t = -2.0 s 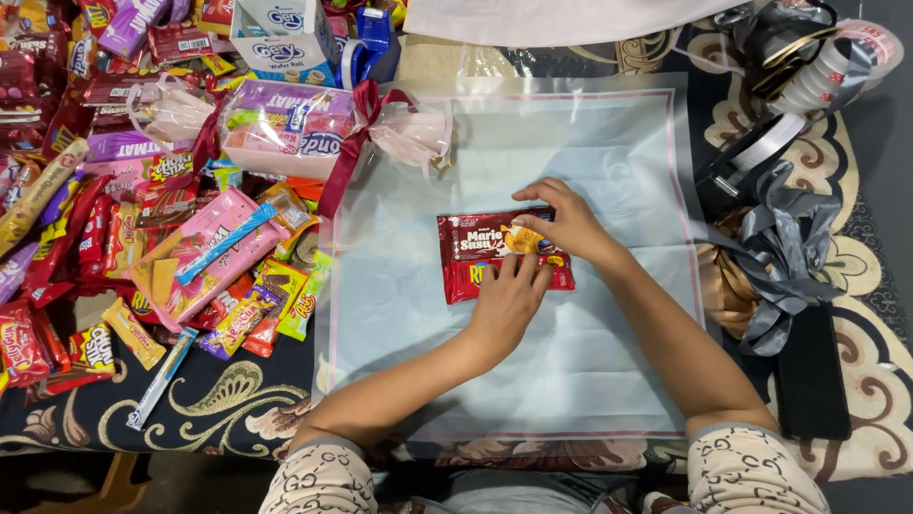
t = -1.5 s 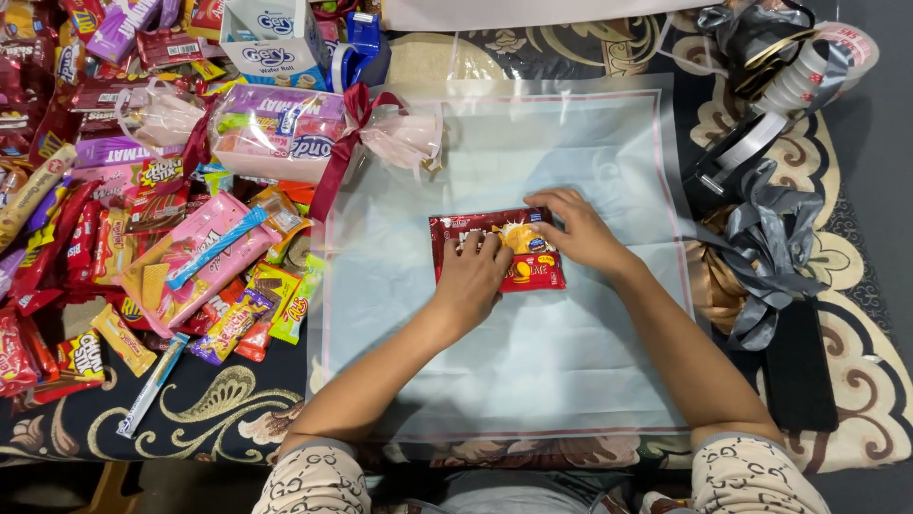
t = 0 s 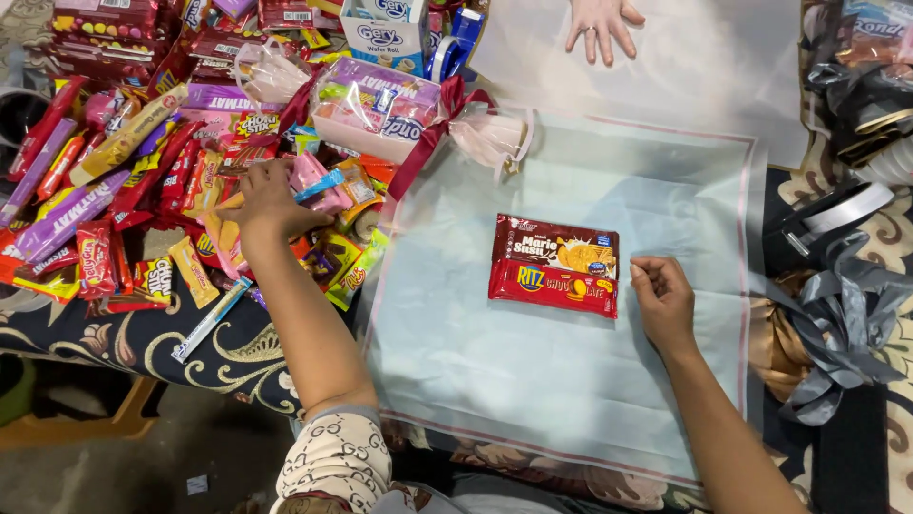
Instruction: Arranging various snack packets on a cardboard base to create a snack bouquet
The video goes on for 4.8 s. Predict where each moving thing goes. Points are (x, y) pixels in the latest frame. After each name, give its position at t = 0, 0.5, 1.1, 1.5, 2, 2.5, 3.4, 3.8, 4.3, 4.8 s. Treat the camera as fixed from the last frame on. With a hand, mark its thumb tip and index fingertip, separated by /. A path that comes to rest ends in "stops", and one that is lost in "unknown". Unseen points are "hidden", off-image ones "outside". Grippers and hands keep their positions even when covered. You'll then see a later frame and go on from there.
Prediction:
maroon Marie Susu biscuit packet: hidden hidden hidden hidden hidden (280, 138) (625, 238) (588, 235) (565, 238) (552, 242)
thin blue snack stick: (311, 190) (243, 164) (237, 202) stops
lime green and light blue snack bar: (305, 143) (305, 143) (305, 143) (310, 180) (347, 221) stops
left hand: (333, 219)/(288, 168) (277, 177)/(208, 137) (275, 191)/(281, 159) (302, 200)/(283, 169) (294, 164)/(284, 157) (244, 104)/(206, 111) (550, 215)/(540, 197) (527, 272)/(540, 238) (571, 314)/(597, 308) (557, 309)/(592, 307)
right hand: (637, 266)/(635, 262) (633, 267)/(631, 262) (627, 269)/(627, 265) (625, 270)/(625, 265) (625, 270)/(623, 265) (623, 274)/(624, 268) (676, 255)/(686, 241) (632, 237)/(641, 228) (608, 238)/(617, 225) (595, 252)/(611, 220)

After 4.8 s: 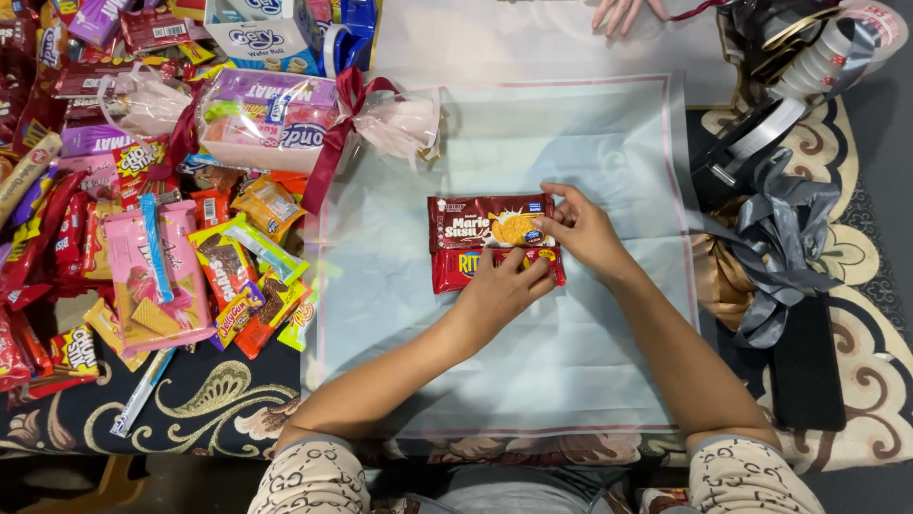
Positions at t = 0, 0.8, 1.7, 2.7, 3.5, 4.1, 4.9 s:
left hand: (510, 289)/(543, 280) (463, 282)/(471, 220) (476, 298)/(484, 213) (486, 206)/(486, 179) (493, 205)/(488, 203) (398, 182)/(401, 175) (275, 250)/(243, 223)
right hand: (536, 224)/(545, 188) (527, 274)/(520, 223) (515, 301)/(511, 233) (503, 299)/(493, 261) (498, 286)/(491, 264) (540, 215)/(546, 217) (598, 180)/(576, 196)

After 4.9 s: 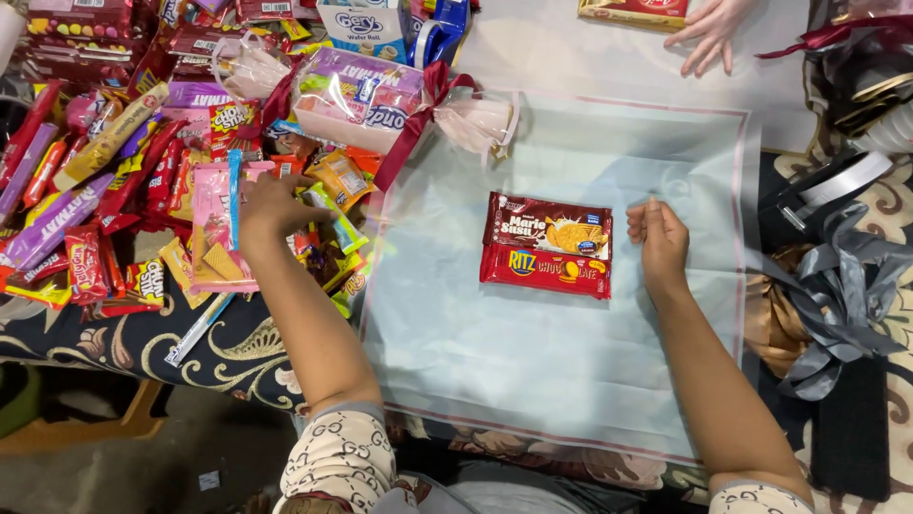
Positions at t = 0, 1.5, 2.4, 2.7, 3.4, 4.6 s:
orange and yellow Snaps packet: hidden (394, 179) (509, 236) stops
left hand: (334, 217)/(309, 188) (386, 155)/(369, 119) (518, 214)/(506, 197) (516, 213)/(508, 189) (510, 297)/(531, 206) (508, 280)/(521, 204)
right hand: (654, 201)/(630, 213) (638, 203)/(617, 216) (632, 204)/(615, 217) (621, 209)/(617, 218) (564, 261)/(575, 240) (564, 264)/(576, 241)

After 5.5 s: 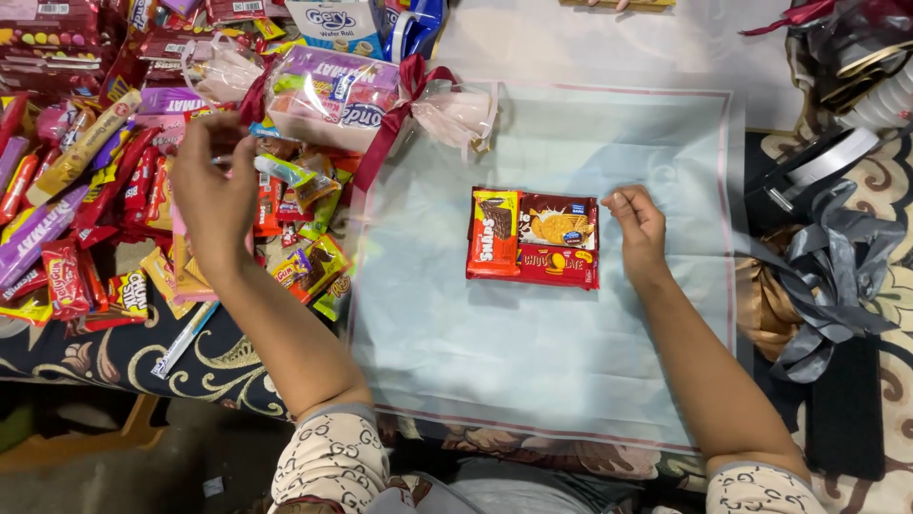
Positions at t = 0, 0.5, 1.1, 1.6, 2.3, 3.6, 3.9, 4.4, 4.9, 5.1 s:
yellow and white Ronde packet: (317, 163) (317, 163) (312, 171) (308, 158) (477, 202) (556, 212) stops
left hand: (249, 139)/(241, 122) (269, 197)/(270, 189) (306, 182)/(288, 164) (303, 172)/(298, 160) (469, 176)/(473, 175) (505, 259)/(514, 192) (507, 258)/(516, 192) (505, 258)/(516, 193) (502, 259)/(528, 221) (502, 257)/(527, 225)
right hand: (616, 197)/(606, 204) (609, 196)/(599, 209) (607, 198)/(599, 209) (603, 200)/(596, 209) (602, 204)/(597, 206) (604, 187)/(608, 175) (561, 234)/(568, 209) (565, 237)/(567, 220) stops

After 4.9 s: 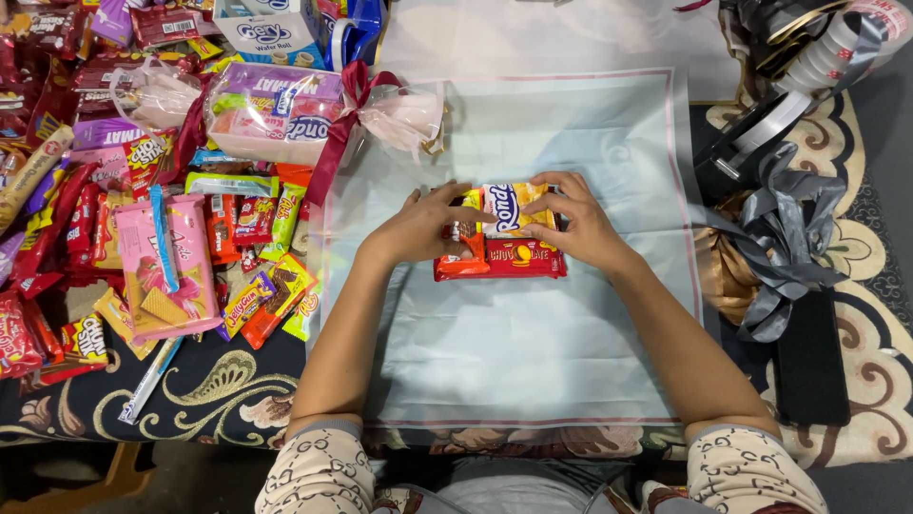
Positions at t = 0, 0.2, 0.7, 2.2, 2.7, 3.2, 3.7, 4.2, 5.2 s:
lime green and light blue snack bar: (233, 184) (233, 184) (233, 184) (233, 184) (233, 184) (233, 184) (233, 184) (233, 184) (213, 179)
left hand: (468, 259)/(490, 219) (468, 258)/(489, 222) (469, 260)/(485, 206) (436, 248)/(444, 203) (438, 263)/(439, 182) (473, 286)/(470, 190) (327, 211)/(329, 209) (228, 201)/(218, 192) (223, 173)/(211, 174)
right hand: (527, 231)/(529, 214) (526, 232)/(528, 214) (543, 210)/(544, 191) (572, 188)/(561, 178) (533, 227)/(543, 181) (530, 233)/(538, 187) (539, 221)/(549, 186) (566, 192)/(554, 177) (561, 192)/(547, 185)

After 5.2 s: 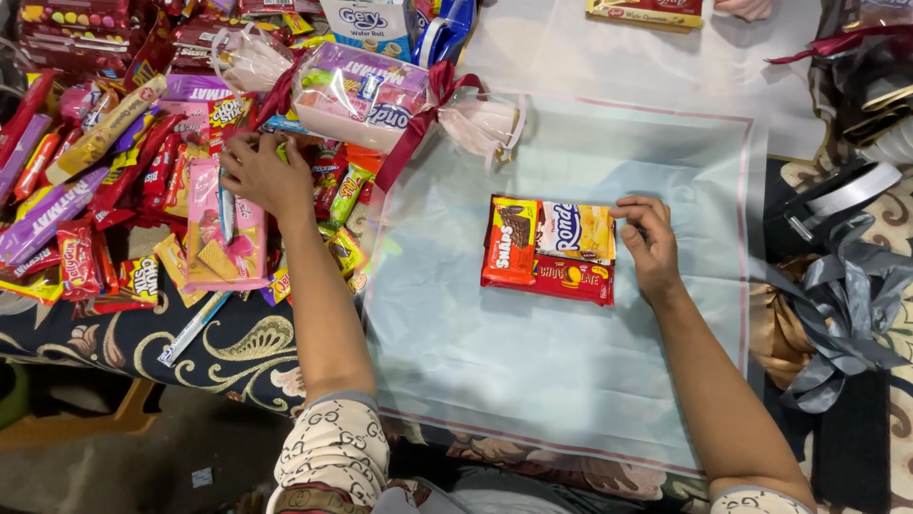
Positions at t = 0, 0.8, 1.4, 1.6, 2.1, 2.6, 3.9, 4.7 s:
red Choki Stix packet: (231, 123) (231, 123) (231, 123) (228, 120) (179, 58) (593, 209) (585, 247) (590, 246)
lime green and light blue snack bar: (287, 151) (324, 234) stops
left hand: (292, 146)/(281, 145) (256, 156)/(232, 144) (203, 118)/(195, 109) (239, 124)/(190, 119) (198, 67)/(142, 66) (588, 223)/(575, 198) (533, 273)/(544, 215) (509, 286)/(522, 202)
right hand: (623, 224)/(608, 214) (621, 222)/(609, 212) (621, 221)/(608, 213) (619, 224)/(606, 216) (622, 226)/(614, 213) (622, 244)/(622, 207) (599, 257)/(625, 221) (609, 270)/(624, 270)

